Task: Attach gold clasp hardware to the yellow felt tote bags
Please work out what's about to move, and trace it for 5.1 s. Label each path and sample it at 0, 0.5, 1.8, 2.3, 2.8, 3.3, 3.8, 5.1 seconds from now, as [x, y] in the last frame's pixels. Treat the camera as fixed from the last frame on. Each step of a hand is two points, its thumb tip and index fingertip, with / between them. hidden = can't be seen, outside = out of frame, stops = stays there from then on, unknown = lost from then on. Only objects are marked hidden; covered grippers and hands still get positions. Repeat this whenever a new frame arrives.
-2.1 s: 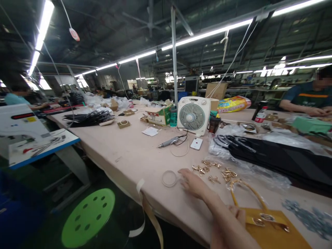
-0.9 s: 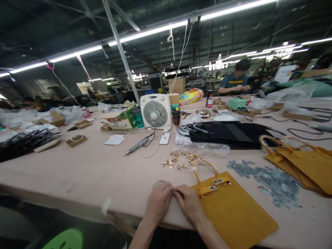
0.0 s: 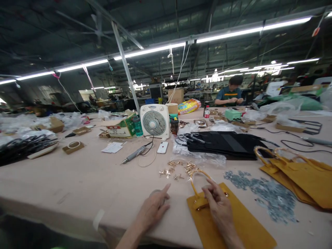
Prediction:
small gold clasp fitting: hidden hidden [198, 186] [200, 187] [199, 189] [206, 188] [211, 192] [207, 190]
left hand: [166, 205]/[168, 184] [176, 178]/[178, 178] [201, 190]/[200, 186] [202, 190]/[201, 187] [202, 192]/[202, 187] [205, 194]/[205, 184] [211, 198]/[210, 190] [206, 194]/[204, 187]
right hand: [204, 189]/[205, 182] [210, 189]/[209, 188] [204, 190]/[202, 189] [206, 189]/[204, 183] [204, 194]/[199, 188] [210, 189]/[206, 187] [216, 190]/[213, 196] [211, 194]/[210, 195]

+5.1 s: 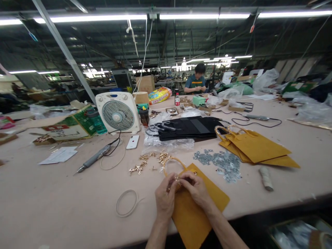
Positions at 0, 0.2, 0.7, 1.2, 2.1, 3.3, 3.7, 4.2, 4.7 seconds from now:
yellow tote bag panel with handle and beige backing: [196, 205] [196, 206] [196, 207] [194, 207] [192, 196] [190, 197] [191, 198] stops
small gold clasp fitting: [177, 178] [177, 179] [177, 179] [175, 180] [172, 182] stops
left hand: [176, 182]/[174, 175] [177, 181]/[178, 176] [175, 181]/[176, 176] [177, 187]/[171, 174] [171, 175]/[175, 173] [170, 177]/[178, 174] stops
right hand: [180, 180]/[180, 181] [181, 180]/[180, 182] [184, 177]/[179, 176] [190, 179]/[189, 173] [187, 171]/[185, 167] [187, 173]/[183, 172] [187, 174]/[181, 173] [186, 175]/[180, 173] [188, 178]/[180, 173]

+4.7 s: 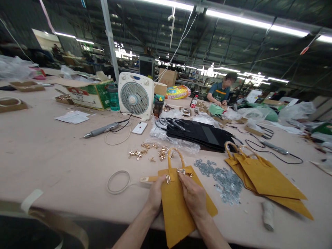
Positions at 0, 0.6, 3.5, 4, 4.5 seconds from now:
yellow tote bag panel with handle and beige backing: [184, 204] [184, 204] [198, 210] [184, 204] [187, 218]
right hand: [185, 182]/[179, 173] [187, 193]/[178, 173] [231, 204]/[224, 199] [236, 200]/[232, 198] [221, 189]/[221, 191]

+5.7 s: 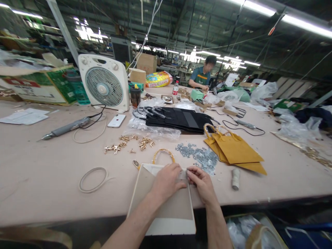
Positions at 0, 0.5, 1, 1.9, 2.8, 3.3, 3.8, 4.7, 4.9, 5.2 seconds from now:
yellow tote bag panel with handle and beige backing: [163, 199] [163, 198] [162, 198] [166, 187] [165, 194] [168, 191] [168, 192] [165, 200] [169, 193] [168, 190]
left hand: [186, 184]/[183, 174] [186, 187]/[184, 174] [186, 187]/[183, 174] [182, 182]/[184, 171] [167, 181]/[172, 171] [167, 182]/[167, 172] [166, 181]/[167, 170] [169, 185]/[166, 170] [169, 181]/[167, 168] [168, 180]/[166, 167]
right hand: [189, 172]/[187, 171] [183, 175]/[181, 174] [183, 174]/[181, 174] [194, 168]/[192, 166] [202, 156]/[200, 155] [214, 150]/[210, 149] [210, 151]/[209, 149] [199, 152]/[197, 152] [207, 154]/[203, 153] [209, 155]/[206, 152]

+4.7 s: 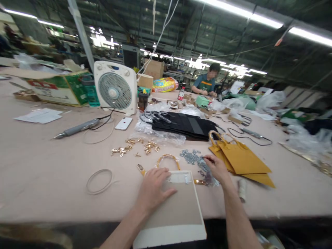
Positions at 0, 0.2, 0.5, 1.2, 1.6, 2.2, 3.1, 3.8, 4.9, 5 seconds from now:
yellow tote bag panel with handle and beige backing: [170, 206] [174, 200] [174, 197] [173, 205] [172, 203] [171, 204] [171, 203] [172, 197] [169, 210] [170, 209]
square silver backing plate: hidden hidden [213, 161] [200, 173] [175, 174] [168, 178] [169, 178] [167, 177] [170, 180] [170, 180]
left hand: [174, 191]/[172, 175] [174, 187]/[172, 174] [174, 186]/[172, 172] [177, 191]/[172, 173] [176, 190]/[171, 172] [176, 188]/[170, 173] [175, 186]/[170, 173] [173, 183]/[171, 170] [156, 191]/[154, 174] [154, 191]/[153, 175]
right hand: [205, 160]/[203, 159] [213, 162]/[209, 160] [215, 163]/[212, 159] [201, 175]/[202, 176] [179, 176]/[176, 177] [168, 177]/[165, 181] [171, 180]/[166, 181] [173, 177]/[167, 172] [205, 172]/[205, 172] [205, 172]/[205, 172]

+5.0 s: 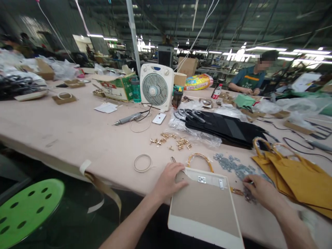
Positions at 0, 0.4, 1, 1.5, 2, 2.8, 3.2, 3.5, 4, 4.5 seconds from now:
yellow tote bag panel with handle and beige backing: [204, 207] [205, 206] [204, 201] [205, 202] [206, 207] [198, 203] [199, 203] [198, 202] [206, 199] [205, 200]
narrow silver backing plate: hidden hidden hidden [244, 177] [241, 174] [182, 170] [183, 175] [183, 175] [188, 174] [188, 174]
left hand: [187, 184]/[187, 170] [185, 181]/[186, 172] [189, 176]/[187, 173] [189, 176]/[188, 173] [189, 186]/[187, 171] [180, 172]/[186, 171] [180, 181]/[186, 171] [182, 183]/[185, 169] [185, 178]/[187, 166] [221, 199]/[229, 187]
right hand: [245, 183]/[244, 183] [247, 182]/[245, 185] [249, 183]/[245, 181] [250, 183]/[246, 183] [247, 178]/[244, 175] [185, 173]/[183, 175] [186, 171]/[184, 174] [186, 173]/[184, 172] [268, 190]/[260, 184] [301, 208]/[318, 210]

